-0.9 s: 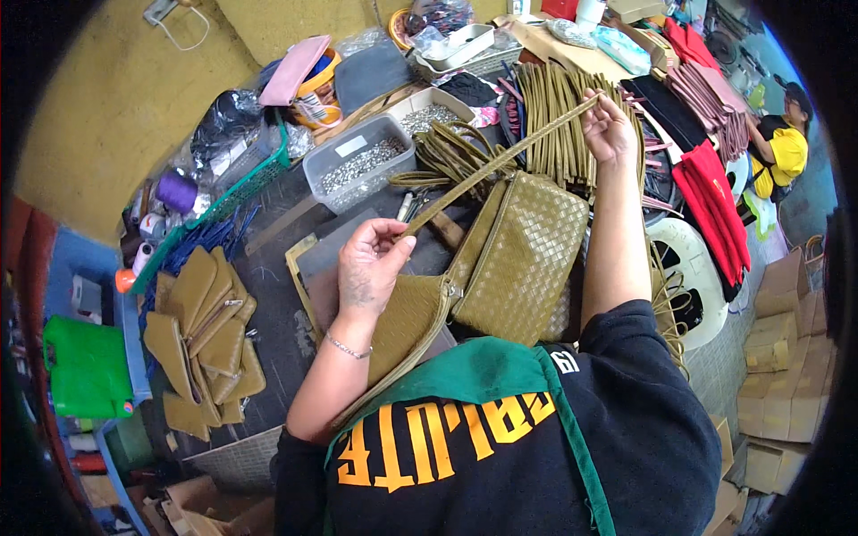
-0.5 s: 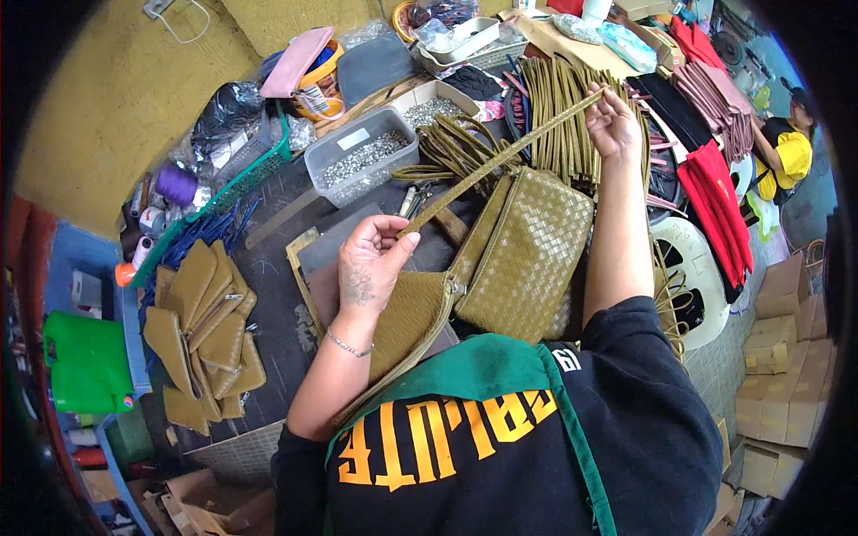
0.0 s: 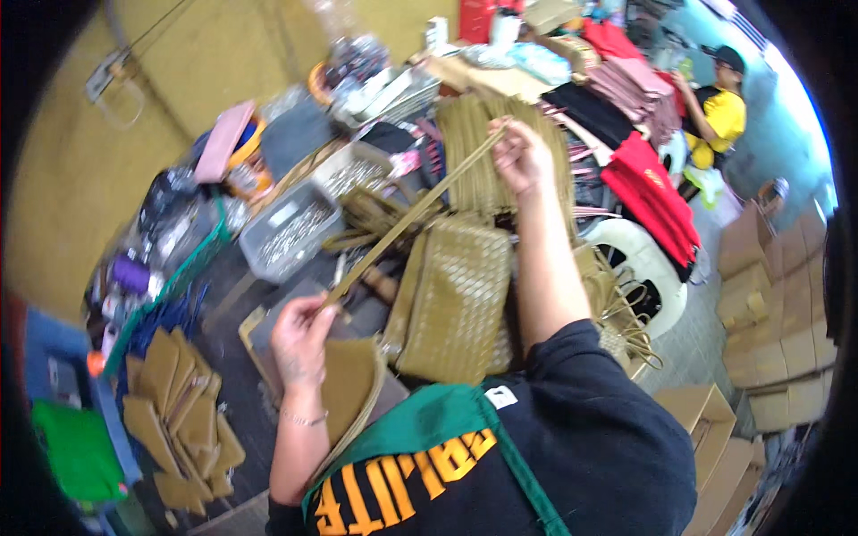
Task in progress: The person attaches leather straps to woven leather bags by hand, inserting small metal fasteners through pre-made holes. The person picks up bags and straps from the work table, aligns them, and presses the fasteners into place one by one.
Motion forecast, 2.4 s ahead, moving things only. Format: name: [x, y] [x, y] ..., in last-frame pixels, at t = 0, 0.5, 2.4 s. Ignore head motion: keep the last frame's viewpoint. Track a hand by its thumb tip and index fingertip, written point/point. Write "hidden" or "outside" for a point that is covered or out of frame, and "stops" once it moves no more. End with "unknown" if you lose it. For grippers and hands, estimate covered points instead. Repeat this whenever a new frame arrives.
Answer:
long olive leather strap: [414, 213] [438, 208] [451, 218]
olive woven leather bag with open zipper: [351, 379] [351, 378] [366, 393]
left hand: [331, 310]/[322, 300] [341, 320]/[332, 313] [366, 341]/[376, 329]
right hand: [513, 123]/[508, 119] [522, 114]/[519, 118] [513, 103]/[519, 88]

